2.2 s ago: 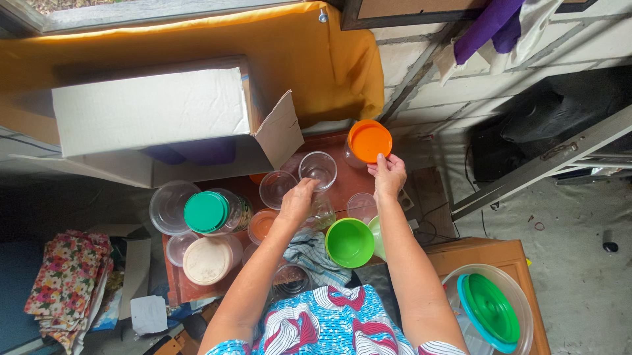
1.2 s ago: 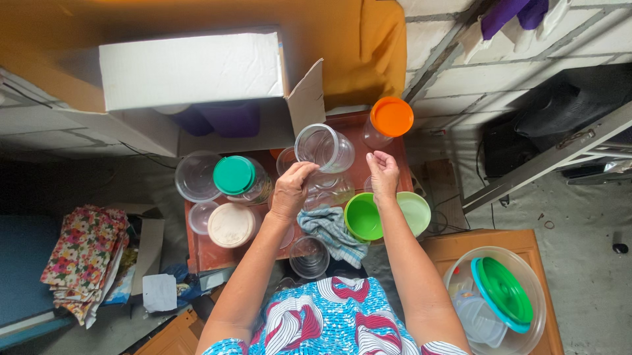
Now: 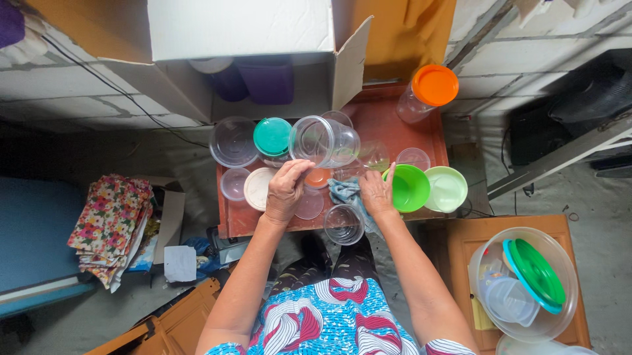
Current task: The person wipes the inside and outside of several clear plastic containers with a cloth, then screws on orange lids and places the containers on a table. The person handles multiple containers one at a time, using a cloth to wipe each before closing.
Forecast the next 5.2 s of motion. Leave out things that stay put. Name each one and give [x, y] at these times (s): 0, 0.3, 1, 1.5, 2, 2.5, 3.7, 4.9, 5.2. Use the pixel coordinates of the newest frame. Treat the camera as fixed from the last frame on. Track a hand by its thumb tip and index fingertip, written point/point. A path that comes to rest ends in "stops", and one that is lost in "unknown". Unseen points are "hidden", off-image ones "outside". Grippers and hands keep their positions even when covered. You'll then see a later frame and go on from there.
clear plastic jar: [324, 142] [322, 140] [317, 115] [332, 100] [338, 112] [334, 127] [337, 155] [370, 135] [363, 132]
blue and white checked cloth: [349, 194] [354, 193] [366, 154] [373, 116] [364, 117] [355, 132] [359, 134] [379, 143] [371, 143]
left hand: [309, 170]/[310, 163] [306, 169]/[308, 161] [306, 139]/[307, 133] [324, 115]/[328, 111] [336, 121]/[338, 118] [327, 138]/[330, 135] [321, 154]/[326, 130] [350, 153]/[343, 134] [346, 157]/[336, 128]
right hand: [365, 184]/[362, 182] [368, 176]/[367, 171] [394, 130]/[396, 124] [394, 91]/[398, 84] [371, 102]/[371, 78] [357, 109]/[355, 96] [360, 154]/[358, 130] [387, 148]/[393, 123] [386, 145]/[381, 124]

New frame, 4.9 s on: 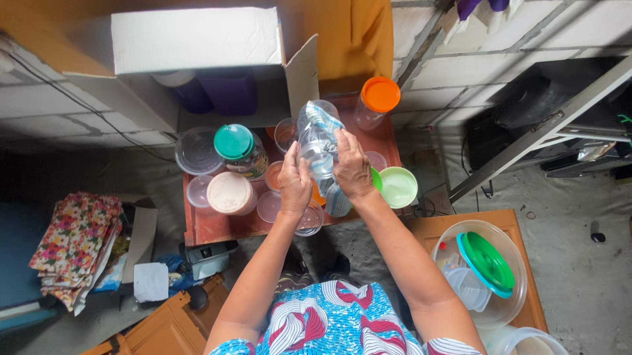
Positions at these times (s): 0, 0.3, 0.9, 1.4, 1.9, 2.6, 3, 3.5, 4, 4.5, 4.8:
clear plastic jar: [319, 140] [314, 138] [314, 142] [315, 160] [320, 161] [311, 171] [301, 161] [300, 166] [282, 168] [271, 167] [275, 167]
blue and white checked cloth: [329, 148] [323, 148] [323, 148] [324, 144] [339, 142] [338, 164] [331, 163] [334, 171] [327, 164] [301, 159] [312, 162]
left hand: [303, 157]/[295, 139] [301, 161]/[290, 135] [301, 160]/[293, 134] [300, 169]/[292, 143] [299, 181]/[295, 150] [300, 202]/[285, 163] [282, 164]/[254, 141] [293, 175]/[266, 139] [273, 180]/[239, 152] [262, 180]/[227, 153] [269, 179]/[231, 148]
right hand: [336, 152]/[338, 128] [335, 149]/[328, 130] [333, 150]/[327, 128] [330, 141]/[325, 126] [341, 121]/[343, 125] [336, 126]/[323, 133] [335, 135]/[326, 126] [323, 144]/[326, 138] [326, 129]/[329, 134] [312, 144]/[319, 136] [309, 153]/[306, 146]

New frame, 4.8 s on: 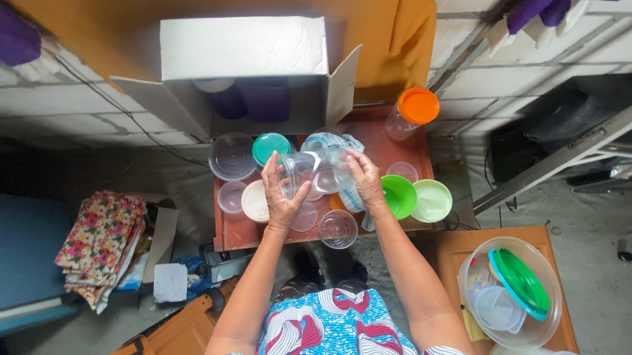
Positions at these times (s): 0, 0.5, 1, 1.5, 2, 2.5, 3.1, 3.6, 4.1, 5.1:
clear plastic jar: [316, 173] [334, 165] [356, 151] [383, 128] [384, 123] [388, 126] [378, 163] [351, 187] [348, 194] [394, 142]
orange screw lid: [419, 106] [419, 106] [419, 106] [419, 106] [422, 98] [439, 89] [391, 148] [369, 178] [368, 184] [404, 138]
left hand: [311, 185]/[274, 153] [333, 191]/[288, 146] [365, 175]/[333, 136] [390, 150]/[361, 118] [392, 143]/[362, 113] [395, 149]/[365, 114] [382, 192]/[365, 141] [357, 215]/[352, 163] [353, 219]/[351, 168] [387, 158]/[374, 117]
right hand: [349, 159]/[344, 151] [374, 169]/[371, 160] [390, 162]/[385, 156] [420, 131]/[428, 118] [417, 121]/[422, 112] [460, 103]/[459, 97] [413, 143]/[407, 137] [382, 175]/[375, 159] [364, 204]/[370, 165] [417, 148]/[420, 132]

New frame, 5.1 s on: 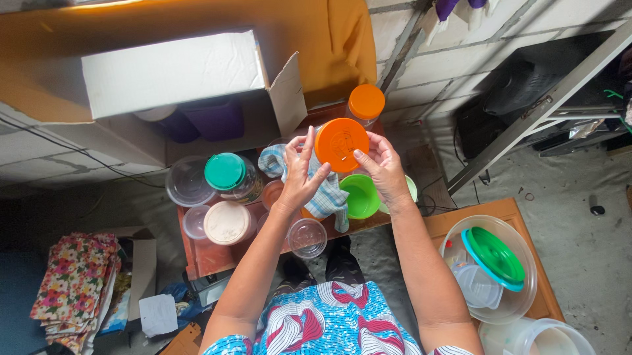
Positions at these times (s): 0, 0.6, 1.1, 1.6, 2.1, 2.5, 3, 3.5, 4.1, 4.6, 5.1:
clear plastic jar: [334, 150] [337, 134] [334, 132] [331, 128] stops
orange screw lid: [342, 145] [338, 126] [334, 124] [330, 119] stops
clear plastic jar: [307, 239] [307, 239] [307, 239] [307, 239] [307, 239] [307, 239] [307, 239] [307, 239] [311, 235] [305, 229] [284, 220]
left hand: [331, 166]/[312, 128] [332, 144]/[315, 122] [330, 139]/[315, 129] [328, 133]/[313, 125] [329, 135]/[310, 126] [325, 149]/[313, 134] [301, 192]/[297, 177] [290, 226]/[285, 211] [298, 239]/[292, 230] [308, 244]/[285, 217] [298, 241]/[262, 206]
right hand: [357, 153]/[360, 136] [352, 133]/[357, 119] [347, 131]/[351, 124] [343, 132]/[348, 127] [344, 129]/[350, 124] [344, 144]/[349, 137] [333, 178]/[337, 171] [314, 213]/[318, 203] [319, 222]/[321, 215] [322, 207]/[322, 206] [311, 188]/[316, 183]

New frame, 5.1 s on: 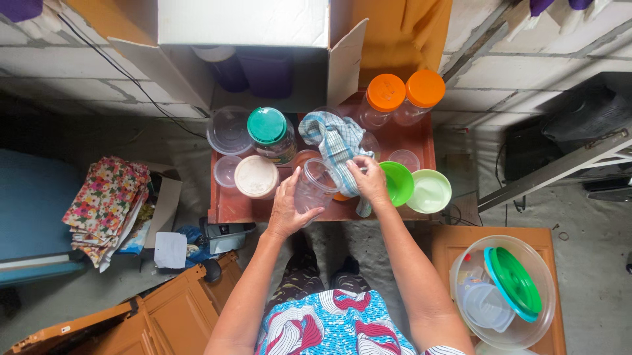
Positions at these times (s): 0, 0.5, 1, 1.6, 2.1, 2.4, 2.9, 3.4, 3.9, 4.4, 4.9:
blue and white checked cloth: [338, 146] [336, 146] [340, 149] [339, 163] [342, 177] [338, 185] [346, 183] [356, 173] [359, 156] [351, 166] [348, 172]
clear plastic jar: [315, 187] [302, 176] [306, 176] [315, 187] [316, 185] [321, 177] [325, 178] [337, 164] [343, 156] [338, 162] [334, 169]
left hand: [323, 212]/[297, 168] [311, 203]/[285, 159] [316, 199]/[287, 155] [329, 204]/[303, 157] [324, 201]/[311, 158] [329, 209]/[317, 148] [309, 195]/[329, 153] [329, 195]/[332, 134] [342, 192]/[331, 125] [330, 198]/[331, 135] [328, 205]/[328, 141]
right hand: [348, 164]/[353, 160] [342, 162]/[356, 146] [357, 152]/[362, 148] [345, 169]/[349, 163] [343, 163]/[345, 174] [352, 146]/[352, 155] [372, 150]/[368, 170] [365, 132]/[362, 137] [368, 123]/[372, 135] [365, 136]/[368, 144] [361, 138]/[363, 145]

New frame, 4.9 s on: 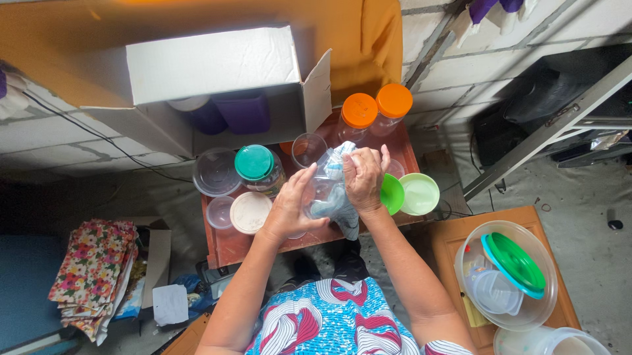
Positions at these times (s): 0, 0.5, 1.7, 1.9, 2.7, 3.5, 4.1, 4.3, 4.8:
blue and white checked cloth: [338, 189] [337, 186] [344, 199] [340, 203] [343, 196] [333, 168] [329, 171] [327, 174] [327, 188]
clear plastic jar: [324, 188] [320, 190] [320, 183] [322, 182] [321, 181] [308, 181] [301, 187] stops
left hand: [325, 223]/[314, 164] [325, 218]/[304, 163] [323, 206]/[301, 179] [314, 193]/[298, 174] [323, 197]/[286, 167] [300, 179]/[283, 160] [293, 187]/[275, 168] [295, 185]/[274, 166] [301, 197]/[275, 170]
right hand: [344, 156]/[347, 162] [353, 154]/[352, 166] [357, 147]/[358, 158] [359, 149]/[359, 161] [363, 149]/[364, 162] [330, 160]/[333, 150] [320, 170]/[318, 155] [320, 175]/[317, 157] [322, 161]/[319, 148]

